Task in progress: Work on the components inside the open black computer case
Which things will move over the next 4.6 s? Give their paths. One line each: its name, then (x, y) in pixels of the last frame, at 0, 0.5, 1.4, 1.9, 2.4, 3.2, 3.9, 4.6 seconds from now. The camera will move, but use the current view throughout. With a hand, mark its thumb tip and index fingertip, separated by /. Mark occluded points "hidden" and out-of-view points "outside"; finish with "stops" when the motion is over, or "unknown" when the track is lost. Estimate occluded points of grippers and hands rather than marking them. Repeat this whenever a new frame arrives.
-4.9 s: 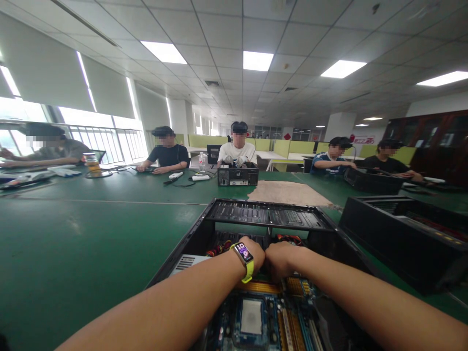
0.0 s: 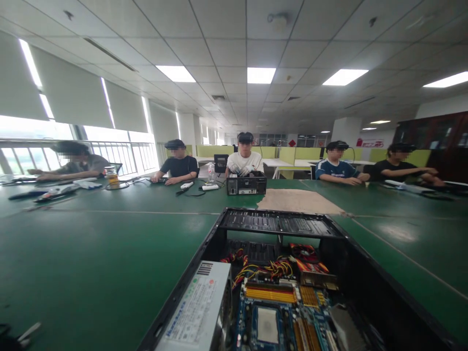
open black computer case with blue motherboard: (276, 292) (147, 239) (132, 227) stops

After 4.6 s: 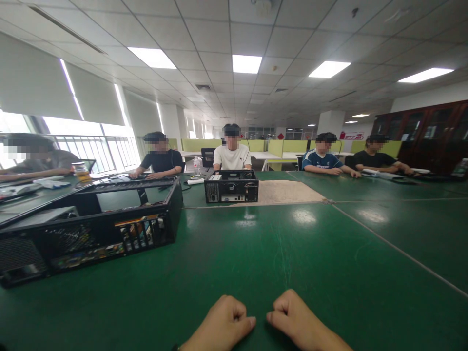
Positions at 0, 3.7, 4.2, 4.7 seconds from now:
right hand: (270, 318)/(288, 327) (271, 274)/(273, 280) (270, 274)/(275, 278) (267, 269)/(268, 274)

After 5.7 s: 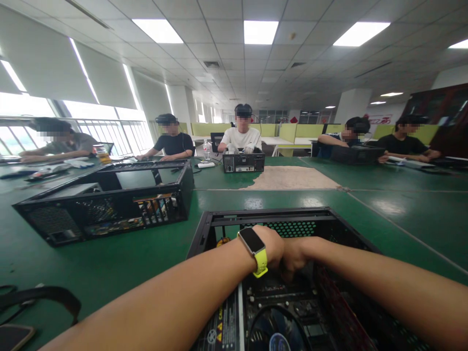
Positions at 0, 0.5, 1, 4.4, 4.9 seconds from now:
open black computer case with blue motherboard: (115, 200) (115, 200) (115, 200) (115, 195) (180, 222)

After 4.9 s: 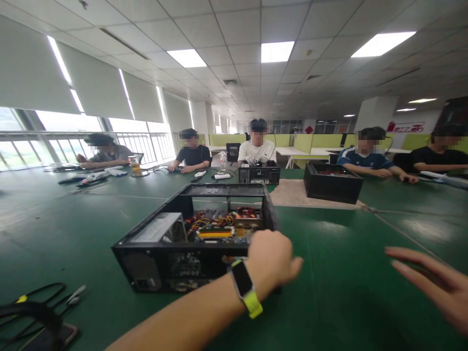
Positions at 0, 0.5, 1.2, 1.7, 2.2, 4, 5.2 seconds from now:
open black computer case with blue motherboard: (203, 239) (307, 292) (307, 292) (307, 292) (307, 292) (307, 292) hidden
left hand: (308, 265)/(280, 258) (303, 291)/(306, 279) (296, 276)/(296, 270) (293, 276)/(293, 270) (292, 276)/(290, 266) (313, 289)/(310, 270) outside/(363, 324)

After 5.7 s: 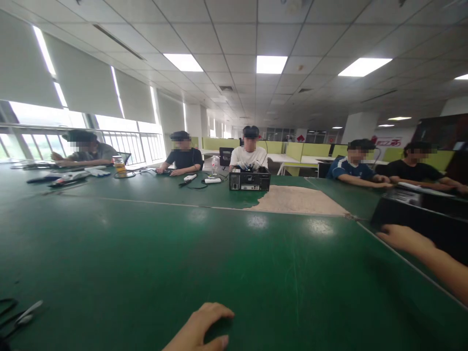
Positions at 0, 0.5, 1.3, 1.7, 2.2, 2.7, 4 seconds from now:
open black computer case with blue motherboard: (428, 222) (384, 192) stops
left hand: (229, 341)/(235, 317) (255, 303)/(240, 316) (253, 302)/(236, 313) (253, 302)/(235, 311) (250, 302)/(232, 311) stops
right hand: (376, 229)/(382, 235) (286, 293)/(300, 309) (294, 312)/(313, 326) (298, 314)/(315, 325) (298, 314)/(316, 324) (299, 313)/(316, 324) (289, 314)/(308, 325)

